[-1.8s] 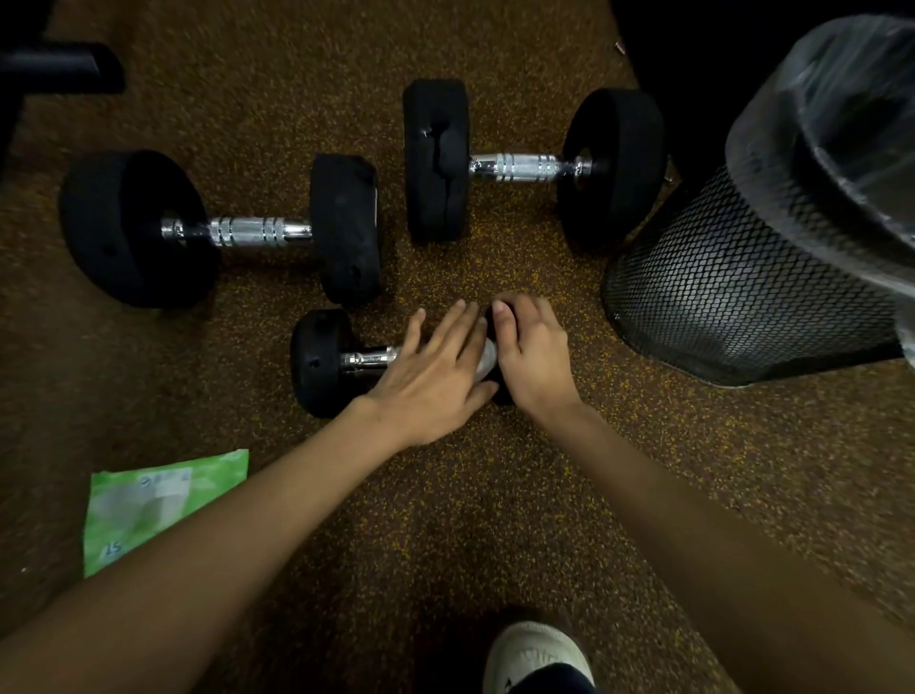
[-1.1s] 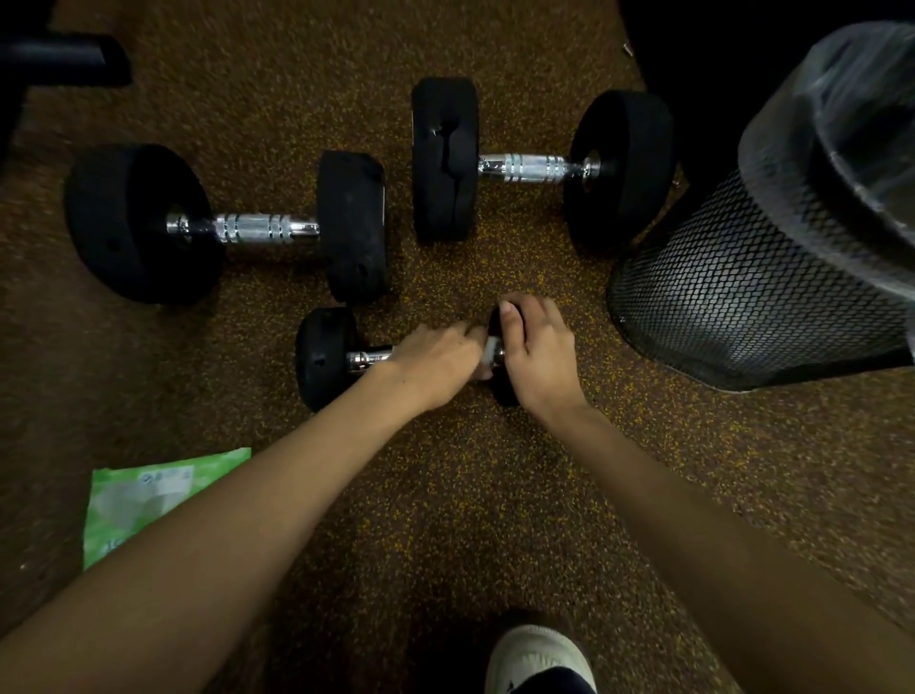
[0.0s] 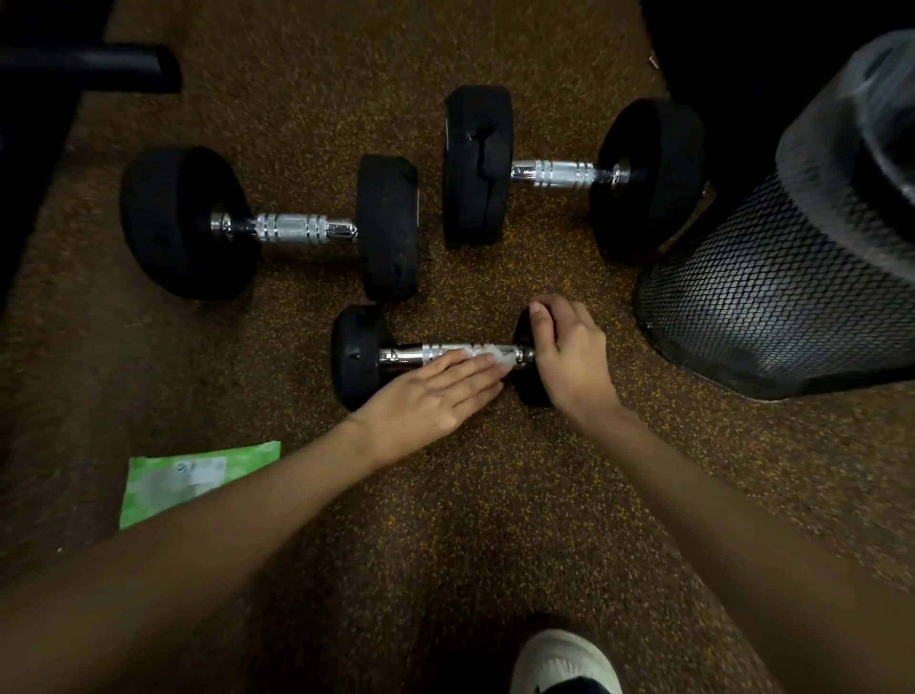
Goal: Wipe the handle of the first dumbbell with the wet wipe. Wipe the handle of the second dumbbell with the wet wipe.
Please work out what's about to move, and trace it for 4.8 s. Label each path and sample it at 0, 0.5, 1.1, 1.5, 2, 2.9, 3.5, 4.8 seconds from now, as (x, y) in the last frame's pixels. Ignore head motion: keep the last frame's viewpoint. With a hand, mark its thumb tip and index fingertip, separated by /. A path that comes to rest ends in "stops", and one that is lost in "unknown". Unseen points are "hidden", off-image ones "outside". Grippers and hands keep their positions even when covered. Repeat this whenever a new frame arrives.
white wet wipe: (493, 355) (442, 337) (242, 57) (280, 204) (272, 209) (268, 210) (263, 210) (216, 222)
left hand: (453, 395)/(494, 377) (443, 345)/(437, 317) (245, 109)/(241, 50) (235, 263)/(166, 139) (220, 274)/(170, 138) (216, 273)/(167, 137) stops
right hand: (536, 309)/(531, 300) (516, 282)/(513, 266) (236, 52)/(228, 39) (273, 202)/(288, 206) (284, 197)/(283, 208) (270, 204)/(279, 205) (257, 196)/(266, 213) (215, 224)/(225, 231)

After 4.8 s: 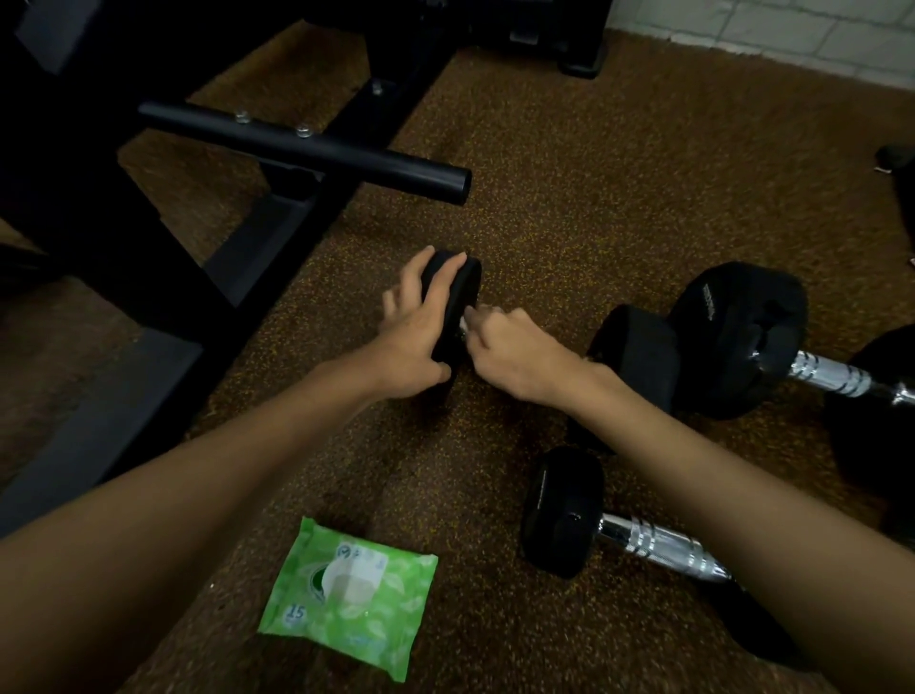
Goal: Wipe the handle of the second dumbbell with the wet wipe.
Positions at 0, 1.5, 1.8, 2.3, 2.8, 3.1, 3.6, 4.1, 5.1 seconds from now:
white wet wipe: (466, 326) (479, 334) (490, 338) (469, 344) (506, 314) (500, 354) (479, 346) (470, 319) (467, 348)
right hand: (469, 330)/(466, 333) (464, 347)/(465, 320) (484, 308)/(493, 333) (494, 354)/(480, 325) (509, 319)/(500, 311) (490, 313)/(486, 351) (469, 312)/(473, 332) (469, 325)/(478, 324) (491, 354)/(470, 316)

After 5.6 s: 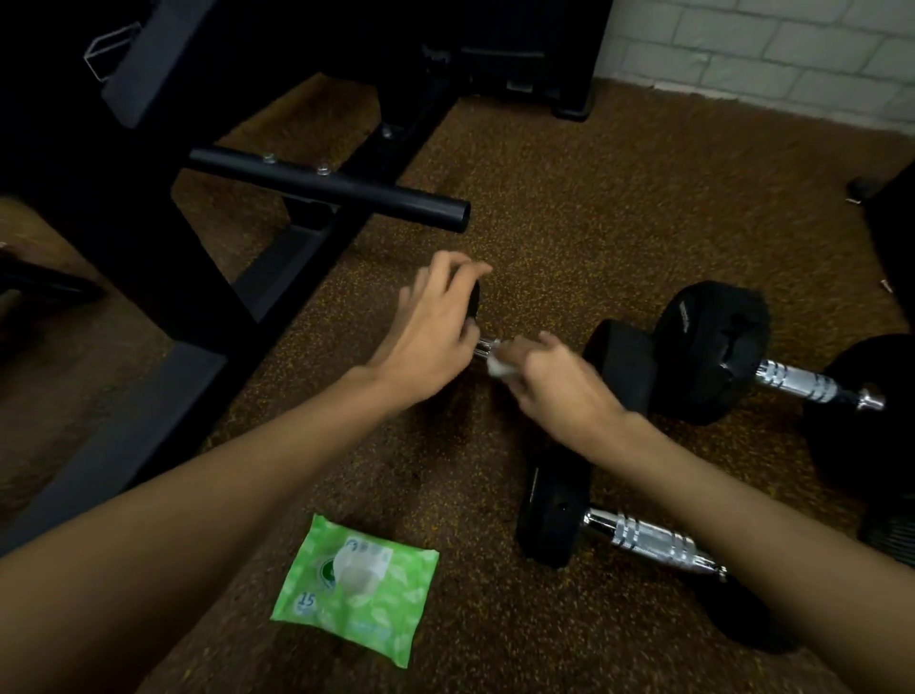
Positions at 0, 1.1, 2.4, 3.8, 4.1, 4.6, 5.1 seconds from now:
white wet wipe: (499, 365) hidden (568, 368) (572, 378) (565, 381) (555, 385) (545, 389)
left hand: (475, 315)/(490, 259) (568, 351)/(567, 358) (556, 367)/(577, 355) (560, 382)/(582, 355) (584, 347)/(557, 348) (542, 394)/(573, 362) (535, 387)/(561, 376)
right hand: (512, 372)/(486, 341) (606, 314)/(597, 315) stops

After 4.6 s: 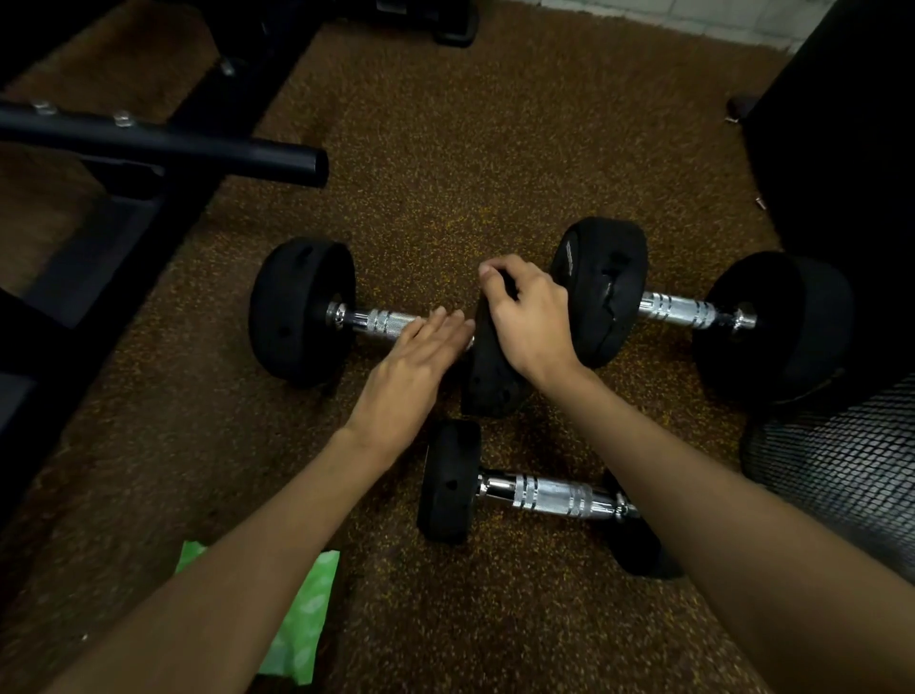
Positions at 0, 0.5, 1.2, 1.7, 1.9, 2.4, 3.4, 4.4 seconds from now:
white wet wipe: (444, 350) (436, 355) (443, 358) (435, 337) (420, 319) (457, 336) hidden hidden
left hand: (430, 362)/(460, 323) (425, 356)/(452, 339) (438, 361)/(458, 345) (427, 343)/(448, 331) (408, 323)/(429, 308) (457, 312)/(447, 320) (464, 343)/(465, 330) (422, 380)/(453, 336)

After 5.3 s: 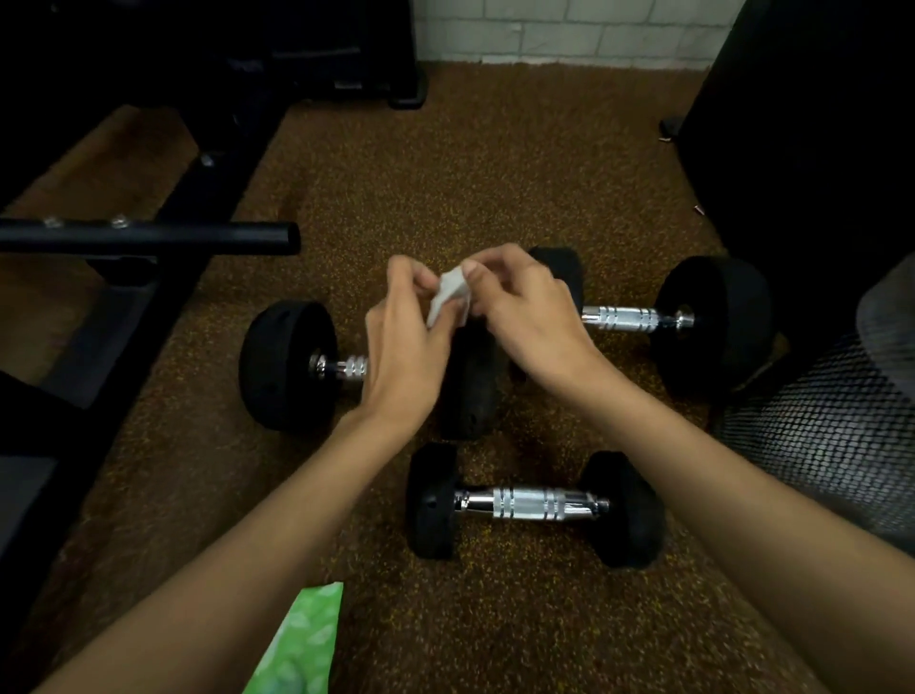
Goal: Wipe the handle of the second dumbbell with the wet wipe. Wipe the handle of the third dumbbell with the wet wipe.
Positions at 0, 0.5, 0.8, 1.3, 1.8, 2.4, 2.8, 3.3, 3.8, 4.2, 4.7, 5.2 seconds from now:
white wet wipe: (449, 293) (663, 250) (639, 301) hidden hidden (612, 306) (617, 303) (631, 346) (626, 346) (622, 326) (646, 291) (581, 303)
left hand: (457, 293)/(434, 281) (614, 256)/(605, 216) (591, 280)/(558, 239) stops
right hand: (468, 261)/(464, 258) (660, 235)/(662, 245) (634, 298)/(639, 293) (595, 294)/(599, 296) (600, 297)/(593, 304) (616, 329)/(603, 304) (611, 324)/(599, 300) (639, 343)/(621, 329) (629, 343)/(612, 337) (625, 339)/(609, 327) (670, 291)/(653, 281) (579, 296)/(576, 307)

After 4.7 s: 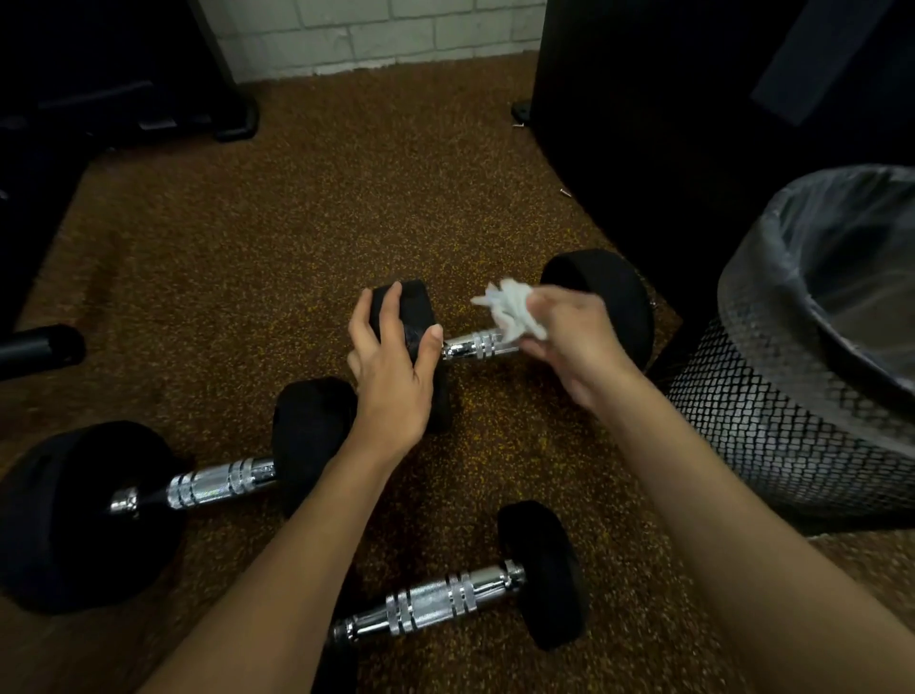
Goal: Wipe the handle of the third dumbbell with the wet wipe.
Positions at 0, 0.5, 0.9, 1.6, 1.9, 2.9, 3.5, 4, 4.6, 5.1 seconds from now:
white wet wipe: (510, 309) (448, 335) (451, 340) (457, 348) (459, 352) (454, 355) (456, 341) (458, 328) (452, 333) (485, 396)
right hand: (533, 305)/(515, 295) (443, 329)/(446, 340) (444, 319)/(447, 329) (447, 346)/(443, 337) (457, 365)/(455, 345) (452, 344)/(449, 335) (440, 336)/(441, 341) (450, 334)/(450, 343) (447, 327)/(456, 337) (500, 416)/(480, 385)

